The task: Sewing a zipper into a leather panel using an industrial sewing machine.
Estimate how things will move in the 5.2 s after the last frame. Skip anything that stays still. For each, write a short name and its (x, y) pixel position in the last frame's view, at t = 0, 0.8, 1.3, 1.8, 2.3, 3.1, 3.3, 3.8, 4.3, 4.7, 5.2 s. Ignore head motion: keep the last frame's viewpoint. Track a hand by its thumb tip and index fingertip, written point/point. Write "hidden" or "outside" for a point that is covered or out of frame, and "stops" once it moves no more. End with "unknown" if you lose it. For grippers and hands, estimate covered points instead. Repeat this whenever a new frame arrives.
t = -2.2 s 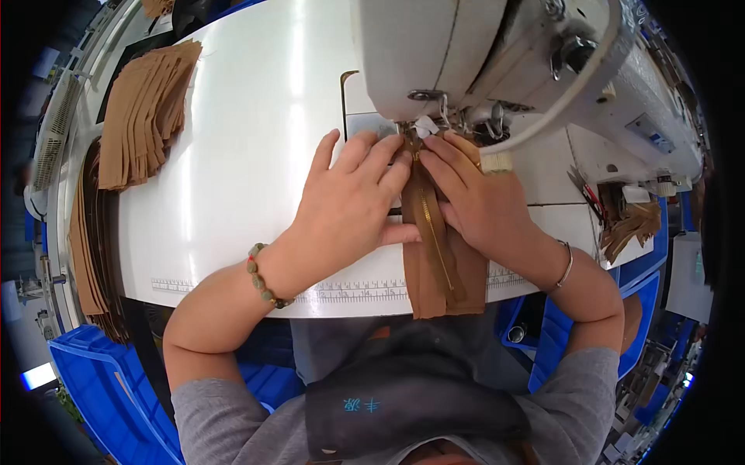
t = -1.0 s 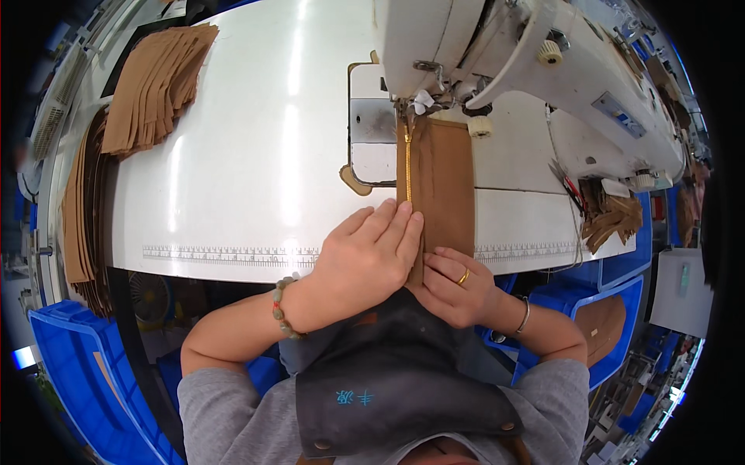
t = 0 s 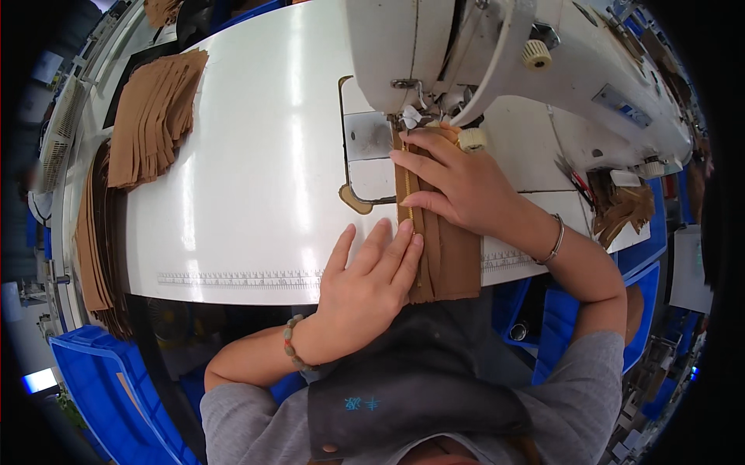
brown zipper with gold teeth: (411, 210) (409, 217) (408, 217) (414, 209) (417, 204) (408, 211) (411, 221) (419, 243) (420, 244) (421, 243) (412, 210)
brown fabric pocket lining: (449, 235) (446, 210) (442, 210) (438, 211) (438, 206) (434, 208) (470, 279) hidden hidden hidden hidden
tan leather panel with zipper slot: hidden hidden hidden hidden (90, 239) (284, 287) (373, 311) (388, 291) (385, 285) (384, 284) (380, 253)
left hand: (393, 279)/(417, 237) (404, 299)/(407, 285) (404, 302)/(407, 289) (151, 248)/(133, 236) (94, 254)/(92, 257) (293, 354)/(327, 302) (376, 385)/(425, 344) (389, 218)/(394, 162) (393, 192)/(401, 148) (392, 186)/(399, 144) (383, 158)/(383, 124)
right hand: (405, 207)/(400, 157) (409, 248)/(401, 166) (408, 242)/(398, 165) (416, 247)/(407, 163) (421, 243)/(409, 160) (409, 235)/(402, 163) (416, 209)/(404, 163) (417, 217)/(406, 165) (417, 225)/(412, 170) (417, 226)/(415, 170) (415, 228)/(416, 175)

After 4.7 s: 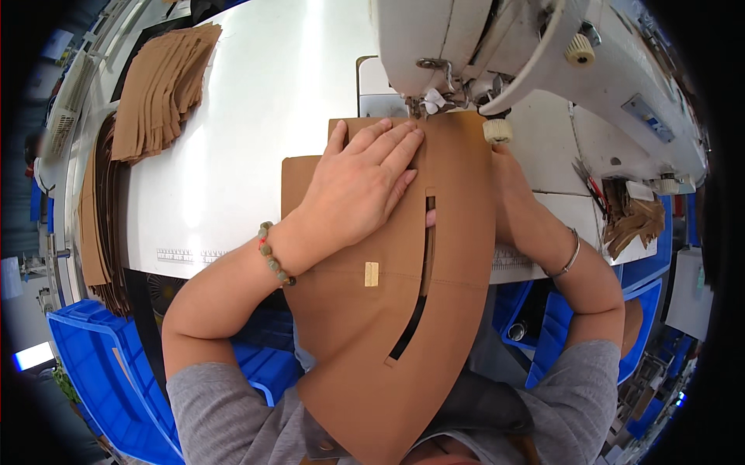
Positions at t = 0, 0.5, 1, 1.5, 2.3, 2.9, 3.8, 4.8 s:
brown zipper with gold teeth: (431, 234) (424, 199) (425, 195) (426, 195) (426, 195) (426, 197) (425, 202) (420, 201)
tan leather panel with zipper slot: (390, 273) (387, 241) (386, 205) stops
left hand: (406, 173)/(416, 130) (398, 144)/(401, 108) (395, 141)/(398, 107) (393, 164)/(412, 129) (385, 167)/(416, 133) (382, 164)/(416, 137) (390, 161)/(412, 139) (405, 177)/(412, 137)
right hand: (428, 216)/(430, 158) (426, 218)/(431, 164) (423, 220)/(424, 160) (424, 220)/(423, 158) (429, 225)/(426, 159) (424, 223)/(423, 157) (439, 228)/(426, 169) (425, 188)/(433, 132)

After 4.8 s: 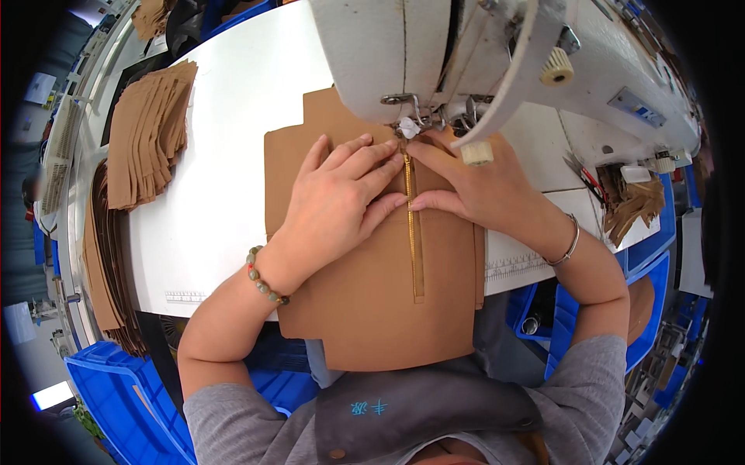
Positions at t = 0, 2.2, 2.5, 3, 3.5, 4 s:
brown fabric pocket lining: (480, 262) (483, 238) stops

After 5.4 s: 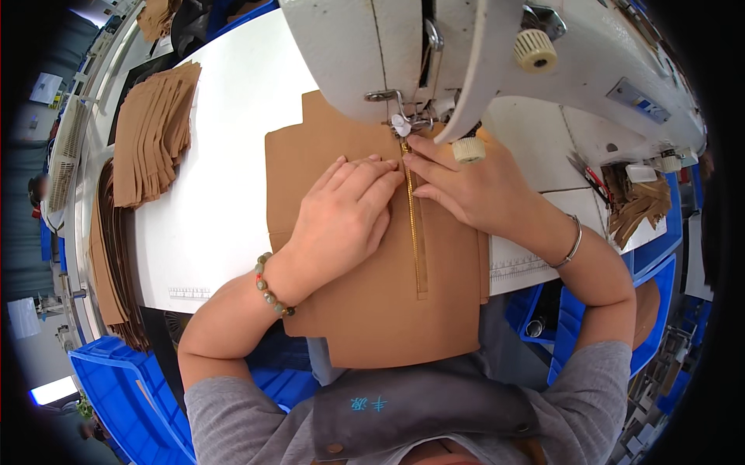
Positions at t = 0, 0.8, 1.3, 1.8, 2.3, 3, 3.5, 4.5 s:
brown zipper with gold teeth: (413, 216) (415, 213) (414, 205) (413, 203) (413, 201) (413, 197) (413, 197) (409, 177)
brown fabric pocket lining: (484, 262) (487, 259) (487, 254) (485, 253) (484, 255) (486, 241) (477, 184) (458, 227)
tan leather panel with zipper slot: (376, 221) (375, 216) (375, 210) (375, 207) (373, 205) (374, 202) (375, 202) (365, 210)
left hand: (379, 203)/(403, 174) (402, 212)/(396, 157) (401, 203)/(393, 150) (400, 206)/(390, 150) (393, 204)/(394, 163) (397, 203)/(395, 160) (383, 307)/(401, 264) (363, 258)/(373, 261)
right hand: (417, 193)/(415, 164) (416, 195)/(414, 154) (417, 189)/(412, 147) (419, 197)/(425, 180) (421, 196)/(423, 179) (427, 165)/(421, 140) (494, 259)/(504, 256) (430, 277)/(427, 271)

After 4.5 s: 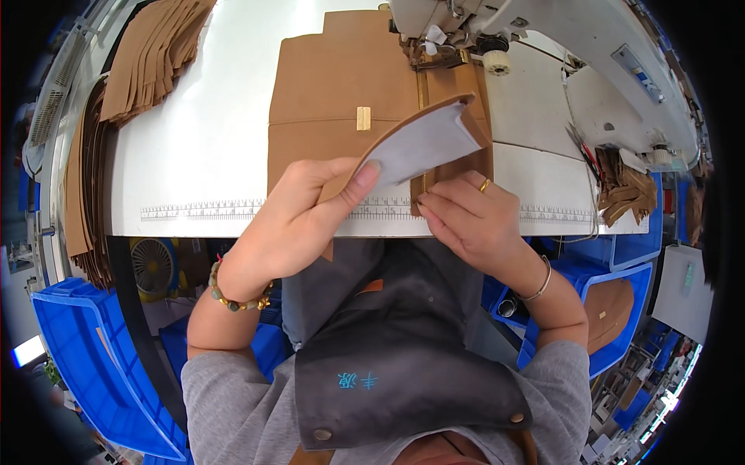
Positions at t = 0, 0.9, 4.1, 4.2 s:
brown zipper with gold teeth: (424, 102) (422, 122) stops
brown fabric pocket lining: (463, 163) (486, 137) hidden hidden
left hand: (374, 163)/(375, 181) (387, 253)/(411, 207) (405, 220)/(410, 132) (404, 219)/(410, 131)
right hand: (429, 212)/(429, 201) (432, 247)/(420, 226) (433, 208)/(433, 139) (434, 209)/(435, 140)

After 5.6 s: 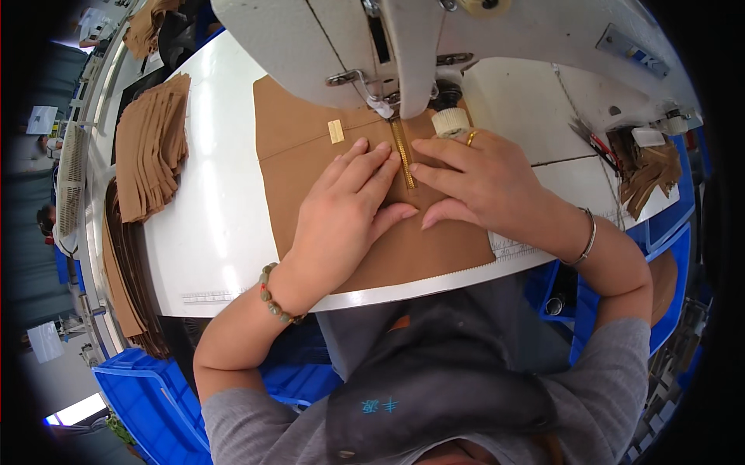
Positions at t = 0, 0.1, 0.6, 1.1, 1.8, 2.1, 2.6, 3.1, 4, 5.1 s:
left hand: (402, 211)/(393, 158) (401, 208)/(392, 156) (393, 202)/(388, 165) (402, 217)/(397, 176) (389, 255)/(402, 184) (383, 222)/(403, 175) (384, 176)/(362, 200) (377, 170)/(353, 201) (382, 187)/(367, 192) (373, 226)/(406, 178)
right hand: (433, 223)/(421, 171) (430, 223)/(418, 169) (425, 200)/(423, 167) (428, 179)/(425, 169) (436, 180)/(433, 164) (437, 182)/(455, 170) (436, 197)/(429, 186) (440, 197)/(426, 182) (439, 199)/(432, 187) (444, 209)/(449, 211)

